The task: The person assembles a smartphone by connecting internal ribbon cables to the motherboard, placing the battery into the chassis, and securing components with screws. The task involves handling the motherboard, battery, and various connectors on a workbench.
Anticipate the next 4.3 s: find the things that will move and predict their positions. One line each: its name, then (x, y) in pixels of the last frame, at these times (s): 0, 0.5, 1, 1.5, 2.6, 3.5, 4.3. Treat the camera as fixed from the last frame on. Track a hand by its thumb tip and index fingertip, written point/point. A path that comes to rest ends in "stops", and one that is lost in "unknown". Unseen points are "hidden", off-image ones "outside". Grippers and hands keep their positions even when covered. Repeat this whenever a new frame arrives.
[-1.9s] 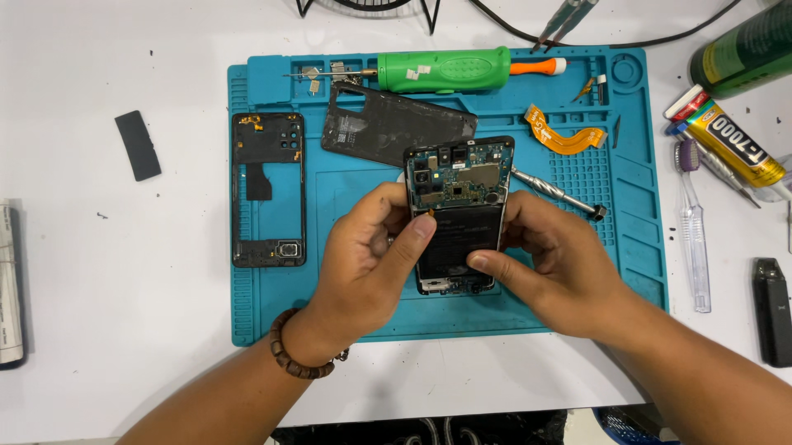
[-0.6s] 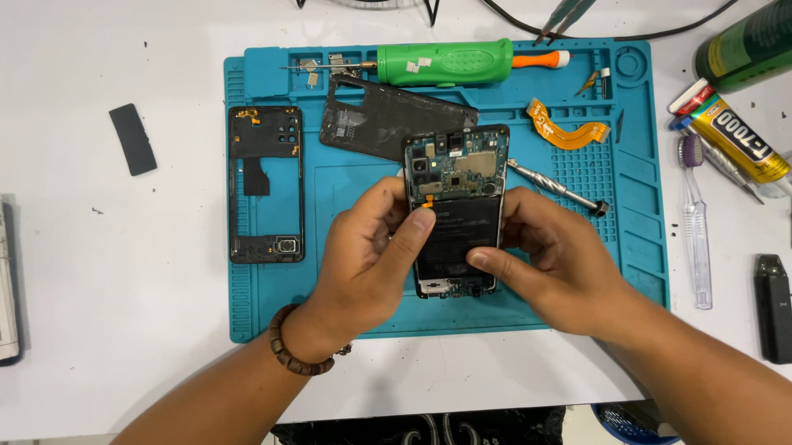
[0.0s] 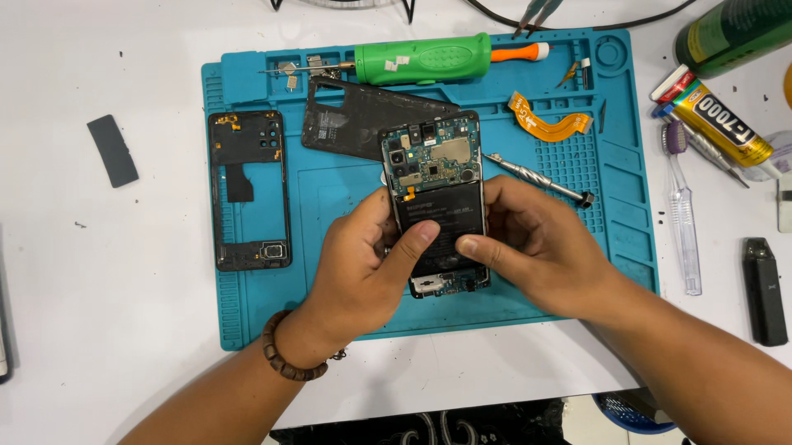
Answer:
opened smartphone with motherboard and battery: (438, 204) (443, 214) (434, 208) (427, 217) (412, 193) (390, 193) (389, 191)
left hand: (432, 225)/(437, 191) (439, 236)/(447, 200) (438, 232)/(438, 188) (446, 240)/(447, 202) (414, 218)/(423, 182) (362, 237)/(415, 192) (394, 206)/(393, 162)
right hand: (461, 241)/(461, 223) (471, 233)/(481, 245) (455, 254)/(464, 239) (456, 254)/(460, 248) (493, 268)/(496, 185) (430, 268)/(405, 220) (432, 315)/(411, 205)

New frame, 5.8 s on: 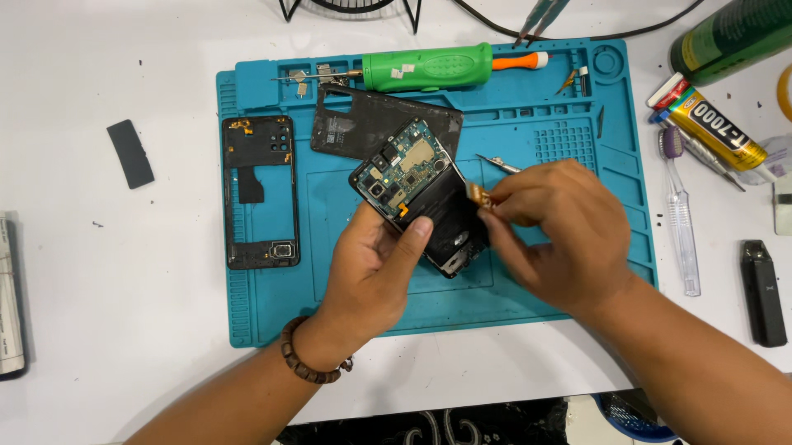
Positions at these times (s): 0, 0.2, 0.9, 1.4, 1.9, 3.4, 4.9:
opened smartphone with motherboard and battery: (421, 198) (421, 197) (423, 204) (423, 208) (421, 215) (421, 251) (447, 266)
curved orange ribbon cable: (480, 198) (469, 210) (457, 230) (446, 241) (447, 250) (445, 301) (462, 311)
left hand: (426, 222)/(427, 176) (429, 228)/(426, 177) (428, 232)/(431, 185) (421, 229)/(421, 189) (418, 226)/(423, 205) (400, 252)/(379, 233) (445, 257)/(431, 254)
right hand: (482, 207)/(503, 215) (461, 226)/(484, 223) (442, 246)/(458, 229) (436, 255)/(443, 232) (431, 265)/(438, 235) (487, 257)/(492, 249) (456, 251)/(457, 253)

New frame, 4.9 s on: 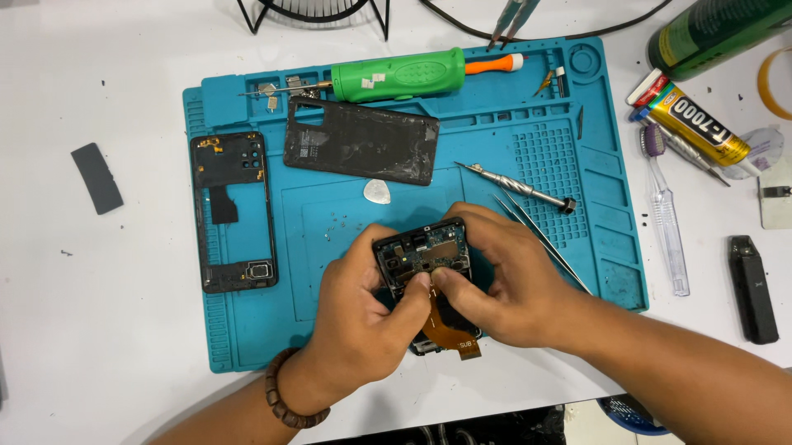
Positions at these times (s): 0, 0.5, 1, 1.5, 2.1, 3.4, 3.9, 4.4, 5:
opened smartphone with motherboard and battery: (429, 284) (428, 280) (432, 282) (430, 282) (426, 278) (450, 250) (449, 248) (451, 253) (454, 256)
curved orange ribbon cable: (445, 333) (439, 324) (443, 327) (443, 329) (433, 318) (468, 256) stops
left hand: (427, 275)/(412, 271) (424, 267)/(417, 249) (425, 274)/(422, 255) (425, 271)/(419, 248) (407, 253)/(417, 243) (434, 268)/(439, 245) (439, 273)/(435, 245) (439, 276)/(433, 250) (440, 279)/(434, 252)
right hand: (437, 269)/(438, 270) (439, 262)/(437, 264) (440, 264)/(442, 263) (435, 265)/(429, 263) (449, 235)/(443, 241) (477, 226)/(471, 196) (483, 226)/(473, 203) (486, 231)/(476, 211) (486, 231)/(477, 219)

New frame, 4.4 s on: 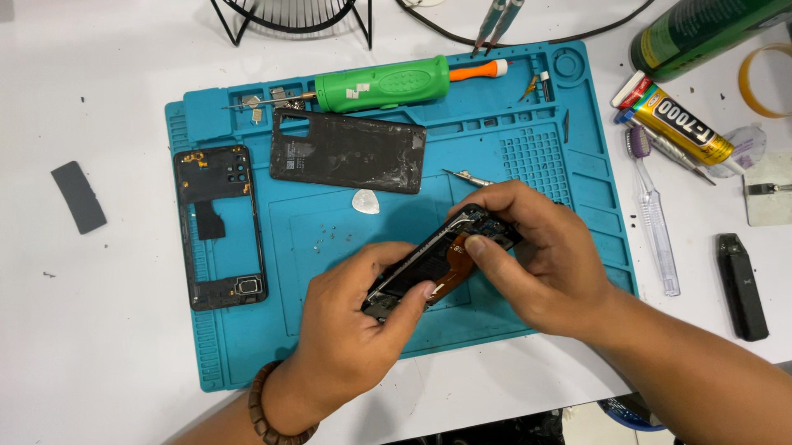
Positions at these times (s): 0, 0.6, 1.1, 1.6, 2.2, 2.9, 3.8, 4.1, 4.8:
opened smartphone with motherboard and battery: (439, 261) (441, 264) (444, 266) (428, 252) (416, 301) (423, 284) (444, 287) (445, 285) (431, 286)
curved orange ribbon cable: (457, 268) (457, 269) (458, 271) (440, 260) (421, 319) (424, 302) (459, 295) (461, 293) (445, 295)
silver precision screwdriver: (470, 178) (470, 178) (470, 178) (470, 178) (470, 178) (470, 178) (470, 178) (485, 197) (530, 159)
left hand: (427, 285)/(421, 258) (428, 288)/(422, 261) (428, 289)/(429, 266) (415, 275)/(407, 255) (399, 291)/(397, 280) (387, 273)/(400, 258) (436, 331)/(445, 252) (442, 333)/(443, 260) (328, 228)/(323, 228)
right hand: (473, 239)/(462, 218) (473, 239)/(464, 226) (468, 241)/(470, 235) (468, 244)/(470, 229) (433, 307)/(432, 277) (450, 277)/(445, 251) (493, 185)/(499, 165) (508, 193)/(515, 171) (528, 145)/(547, 138)

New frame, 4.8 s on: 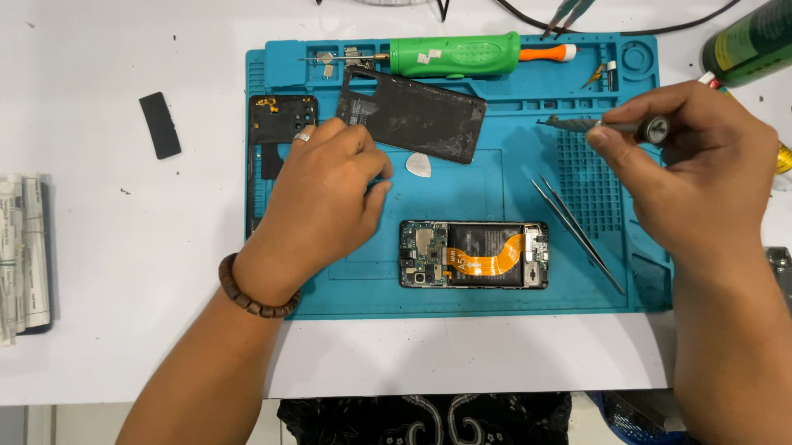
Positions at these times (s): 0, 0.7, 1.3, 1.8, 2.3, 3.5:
silver precision screwdriver: (606, 126) (672, 109) (579, 158) (560, 177) (561, 182) (491, 206)
tiny screw: hidden hidden (431, 185) (453, 196) (455, 202) hidden
left hand: (386, 183)/(382, 183) (403, 187)/(395, 198) (423, 184)/(419, 178) (443, 199)/(428, 182) (447, 205)/(430, 185) (425, 228)/(414, 228)
right hand: (595, 124)/(616, 118) (684, 94)/(671, 101) (553, 171)/(615, 130) (544, 187)/(610, 150) (540, 188)/(602, 154) (470, 219)/(503, 177)

